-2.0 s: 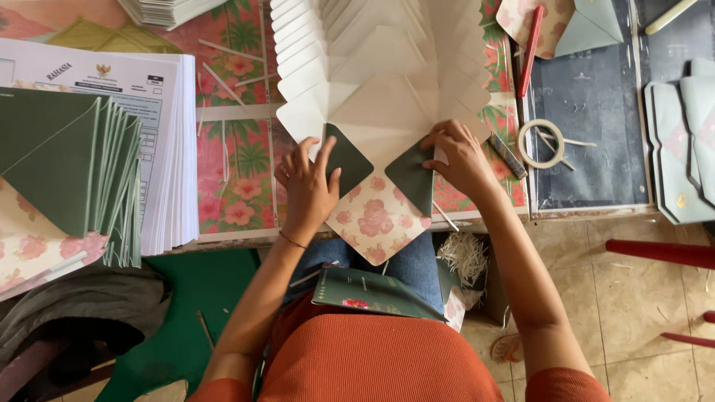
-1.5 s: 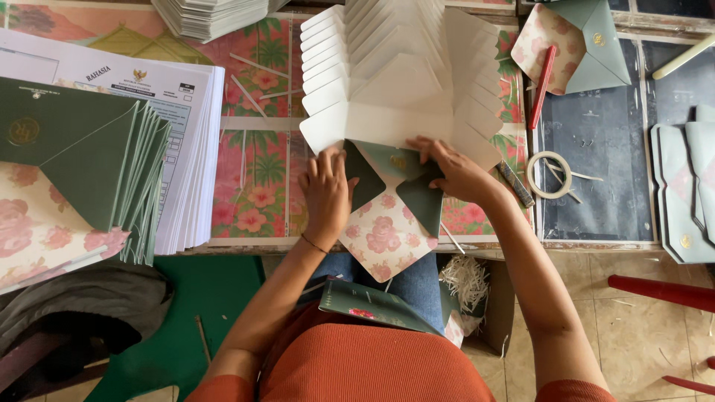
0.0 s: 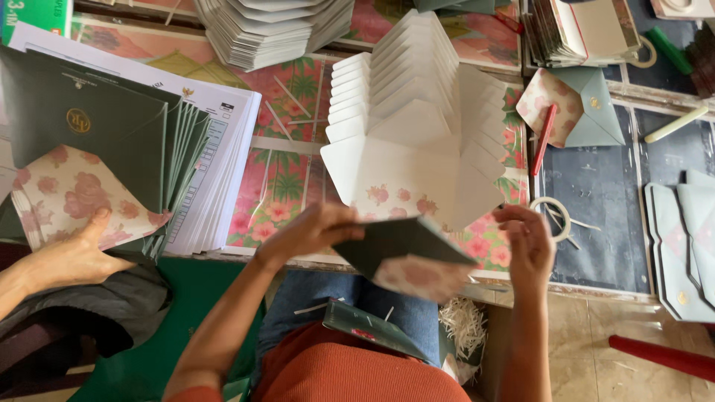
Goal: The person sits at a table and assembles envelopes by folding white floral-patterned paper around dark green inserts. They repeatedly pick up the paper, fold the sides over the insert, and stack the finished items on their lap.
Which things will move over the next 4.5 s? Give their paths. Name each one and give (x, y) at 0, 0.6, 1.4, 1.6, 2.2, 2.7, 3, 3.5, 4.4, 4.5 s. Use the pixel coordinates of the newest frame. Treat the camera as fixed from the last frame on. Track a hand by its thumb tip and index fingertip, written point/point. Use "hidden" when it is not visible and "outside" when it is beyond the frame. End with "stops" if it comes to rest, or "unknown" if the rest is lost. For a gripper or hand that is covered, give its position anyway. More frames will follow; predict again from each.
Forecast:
green envelope with floral lining: (402, 252) (360, 310) (370, 316) stops
green envelope with floral lining: (411, 176) (395, 207) (396, 225) (397, 224) (399, 225) (405, 219) (401, 219) stops
left hand: (364, 241)/(364, 239) (299, 284)/(339, 288) (355, 195)/(358, 184) (355, 197)/(359, 187) (365, 224)/(362, 196) (365, 221)/(368, 197) (357, 247)/(369, 203) (362, 235)/(369, 202) (365, 212)/(358, 190) (366, 212)/(359, 191)
right hand: (509, 231)/(504, 214) (406, 293)/(382, 269) (453, 220)/(456, 212) (451, 229)/(455, 215) (439, 243)/(439, 236) (423, 239)/(438, 214) (436, 268)/(437, 214) (433, 264)/(435, 216) (438, 229)/(444, 201) (434, 229)/(437, 203)

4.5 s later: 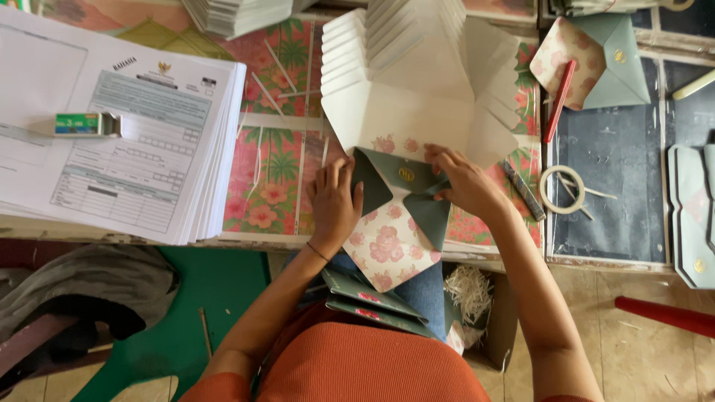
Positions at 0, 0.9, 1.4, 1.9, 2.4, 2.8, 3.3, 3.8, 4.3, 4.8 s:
green envelope with floral lining: (397, 203) (393, 201) (388, 211) (374, 296) stops
green envelope with floral lining: (419, 115) (419, 115) (419, 115) (407, 141) (399, 190) (398, 196) stops
left hand: (363, 191)/(354, 170) (387, 194)/(388, 160) (381, 216)/(365, 178) (300, 286)/(342, 288) (356, 156)/(356, 138) (353, 162)/(355, 150) (349, 163)/(351, 160) (355, 199)/(360, 175) (362, 212)/(367, 182) (351, 230)/(369, 185)
right hand: (435, 206)/(438, 178) (409, 197)/(438, 163) (447, 234)/(436, 209) (385, 274)/(387, 224) (451, 182)/(461, 168) (455, 183)/(462, 176) (459, 198)/(456, 186) (438, 219)/(443, 194) (428, 222)/(441, 191) (437, 254)/(439, 195)

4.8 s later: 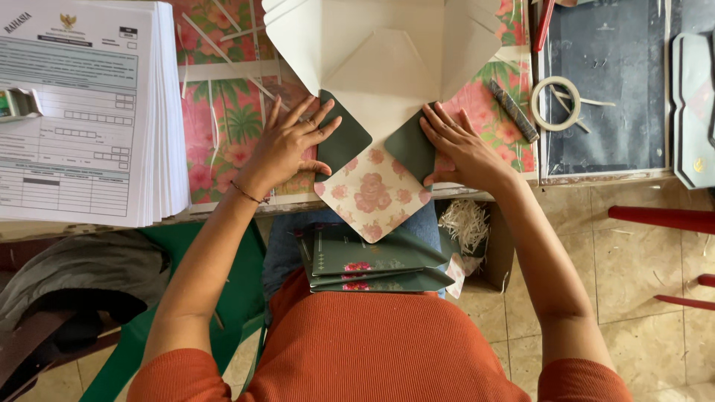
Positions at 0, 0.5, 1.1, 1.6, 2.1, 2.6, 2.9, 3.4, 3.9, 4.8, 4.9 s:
green envelope with floral lining: (377, 140) (371, 142) (369, 132) (368, 146) (367, 147) (374, 253) (363, 233) (358, 235) stops
green envelope with floral lining: (380, 28) (380, 28) (380, 28) (380, 28) (380, 28) (380, 28) (367, 58) (366, 125) (368, 124) (363, 131) (364, 130)
left hand: (330, 181)/(342, 128) (336, 149)/(334, 118) (341, 125)/(329, 76) (344, 145)/(363, 102) (366, 154)/(368, 94) (321, 237)/(337, 235) (302, 225)/(332, 228) (321, 91)/(317, 66) (320, 95)/(320, 81) (333, 143)/(329, 113) (335, 143)/(330, 113)
right hand: (425, 193)/(420, 129) (420, 161)/(419, 125) (426, 147)/(422, 106) (403, 154)/(389, 120) (373, 202)/(365, 159) (412, 159)/(406, 118) (389, 162)/(378, 153) (430, 113)/(443, 89) (437, 114)/(442, 104) (408, 148)/(416, 116) (407, 147)/(416, 115)

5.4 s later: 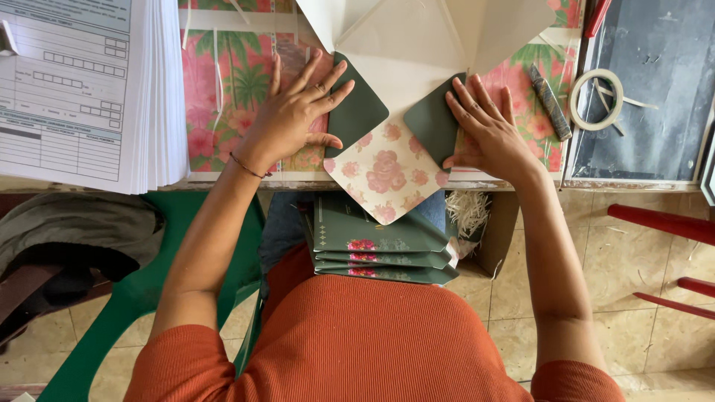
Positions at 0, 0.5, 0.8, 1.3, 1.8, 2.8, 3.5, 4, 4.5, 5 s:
green envelope with floral lining: (393, 117) (393, 118) (396, 115) (391, 120) (394, 114) (376, 231) stops
green envelope with floral lining: outside outside outside outside outside (399, 67) (392, 118) stops
left hand: (346, 152)/(356, 89) (347, 114)/(350, 84) (346, 115)/(337, 75) (356, 88)/(394, 48) (381, 110)/(390, 68) (330, 179)/(357, 179) (334, 79)/(334, 64) (309, 114)/(293, 71) (350, 125)/(351, 93) (342, 151)/(360, 90)
right hand: (445, 172)/(450, 101) (450, 123)/(451, 100) (447, 129)/(471, 37) (450, 124)/(431, 93) (399, 157)/(391, 110) (403, 181)/(399, 173) (469, 100)/(474, 83) (524, 143)/(510, 128) (436, 139)/(450, 104) (444, 173)/(449, 103)

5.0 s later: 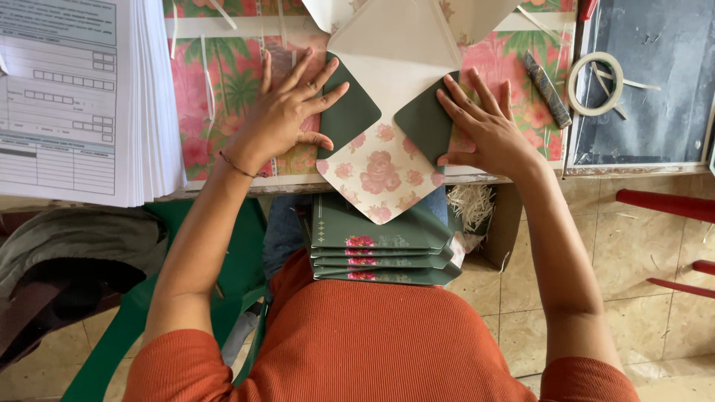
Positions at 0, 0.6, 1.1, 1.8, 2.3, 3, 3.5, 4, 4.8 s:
green envelope with floral lining: (387, 117) (386, 117) (391, 117) (392, 120) (387, 119) (385, 122) (383, 127) (381, 123) (372, 258)
left hand: (336, 152)/(349, 90) (344, 146)/(350, 90) (343, 150)/(351, 92) (343, 151)/(352, 94) (344, 123)/(345, 94) (340, 116)/(324, 80) (354, 116)/(375, 51) (370, 117)/(373, 75) (311, 229)/(330, 228)
right hand: (440, 168)/(441, 97) (426, 169)/(442, 95) (429, 169)/(442, 96) (442, 165)/(438, 102) (440, 124)/(456, 96) (435, 127)/(461, 56) (448, 124)/(419, 95) (402, 119)/(429, 64) (423, 103)/(412, 55)

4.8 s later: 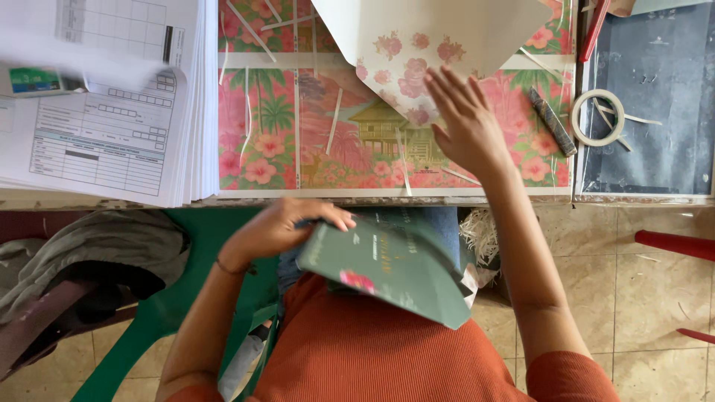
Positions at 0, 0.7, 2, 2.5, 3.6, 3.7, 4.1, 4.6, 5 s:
green envelope with floral lining: (385, 266) (406, 253) stops
green envelope with floral lining: (422, 28) (405, 120) (402, 130) (399, 132) (399, 134) (399, 132) (397, 134) (395, 138) (395, 148)
left hand: (332, 232)/(349, 231) (357, 102)/(361, 77) (316, 128)/(302, 96) (353, 149)/(354, 117) (356, 141)/(346, 109) (355, 141)/(338, 108) (358, 140)/(343, 100) (362, 139)/(388, 109) (381, 155)/(389, 104)
right hand: (436, 130)/(428, 88) (467, 121)/(483, 91) (518, 156)/(500, 134) (434, 156)/(449, 124) (445, 148)/(470, 110) (445, 149)/(470, 106) (445, 153)/(465, 81) (438, 156)/(415, 126) (403, 204)/(389, 171)

